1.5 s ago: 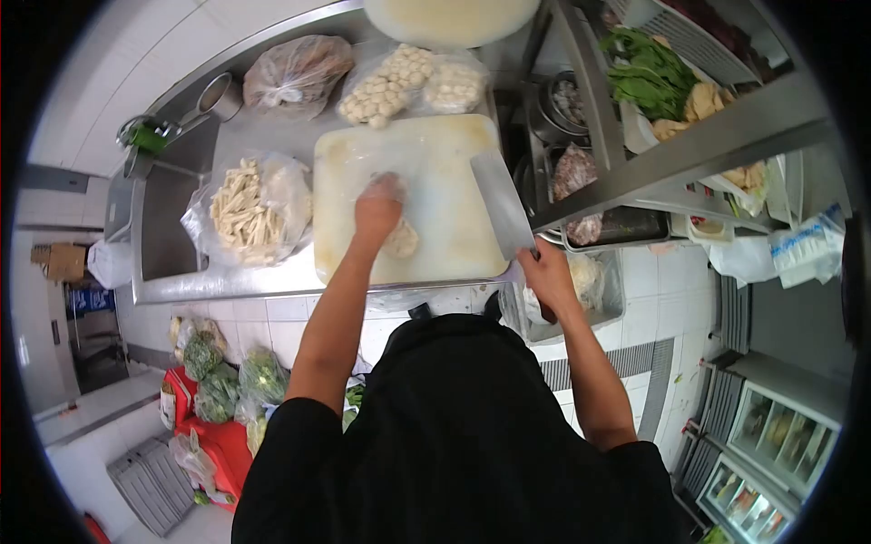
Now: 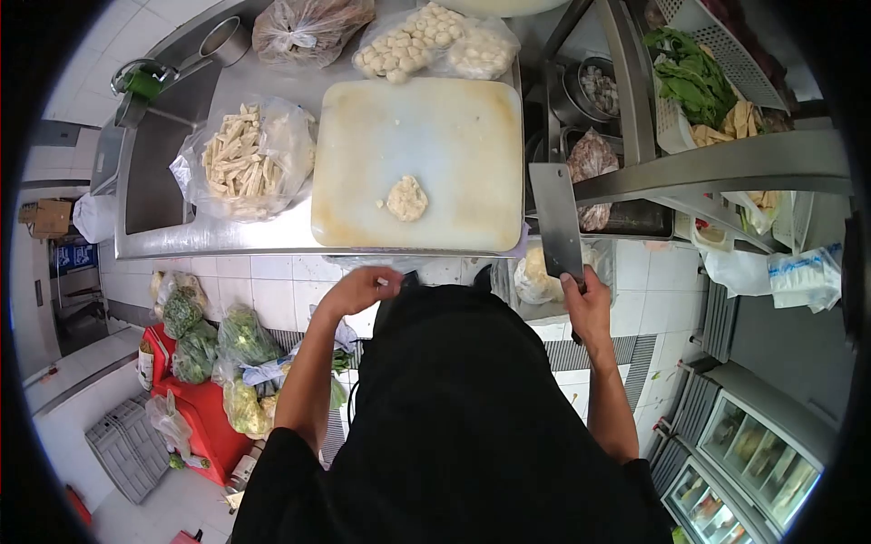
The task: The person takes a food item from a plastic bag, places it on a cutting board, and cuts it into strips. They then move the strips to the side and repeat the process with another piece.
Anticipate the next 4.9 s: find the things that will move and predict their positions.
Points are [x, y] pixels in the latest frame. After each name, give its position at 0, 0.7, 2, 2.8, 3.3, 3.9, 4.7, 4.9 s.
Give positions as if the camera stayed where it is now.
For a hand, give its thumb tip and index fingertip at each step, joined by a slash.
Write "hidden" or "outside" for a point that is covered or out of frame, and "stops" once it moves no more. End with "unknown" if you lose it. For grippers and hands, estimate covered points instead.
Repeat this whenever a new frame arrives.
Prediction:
steel cleaver with dark handle: [559, 238] [517, 253] [483, 238] [467, 214] [495, 196] [500, 216] [451, 173] [475, 200]
pale beige food piece: [406, 199] [444, 213] [449, 213] [445, 205] [456, 199] [454, 204] stops
left hand: [394, 292]/[398, 276] [444, 210]/[444, 194] [456, 162]/[431, 145] [444, 216]/[442, 187] [450, 211]/[446, 184] stops
right hand: [565, 274]/[567, 279] [524, 276]/[523, 277] [481, 259]/[481, 265] [487, 250]/[492, 245] [517, 233]/[522, 227] [528, 255]/[531, 248] [482, 208]/[486, 203] [509, 236]/[511, 230]

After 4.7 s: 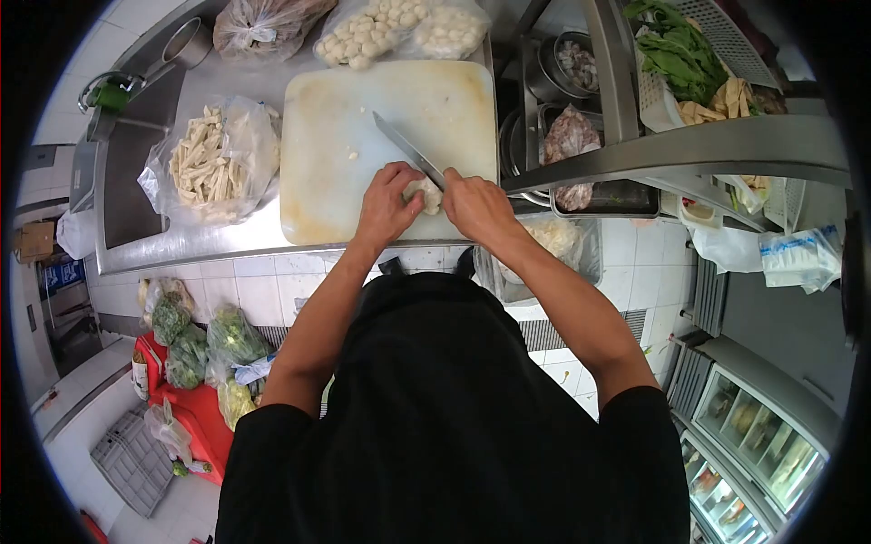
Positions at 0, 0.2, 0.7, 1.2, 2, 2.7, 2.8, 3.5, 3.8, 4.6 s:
steel cleaver with dark handle: [419, 160] [444, 188] [411, 160] [433, 193] [402, 181] [492, 156] [505, 173] [508, 193] [498, 189] [403, 133]
pale beige food piece: [426, 194] [426, 196] [423, 197] [428, 190] [423, 181] [435, 188] [432, 196] [404, 151] [381, 175] hidden
left hand: [419, 195]/[419, 176] [419, 196]/[418, 177] [417, 196]/[415, 181] [414, 196]/[412, 183] [407, 200]/[405, 194] [433, 203]/[445, 177] [425, 213]/[446, 183] [407, 170]/[409, 141] [379, 186]/[377, 161] [184, 145]/[166, 127]
right hand: [453, 195]/[458, 189] [482, 224]/[485, 217] [445, 197]/[450, 188] [469, 231]/[475, 226] [440, 213]/[442, 208] [510, 197]/[519, 200] [518, 207]/[525, 208] [514, 227]/[518, 224] [506, 224]/[514, 216] [242, 178]/[245, 133]

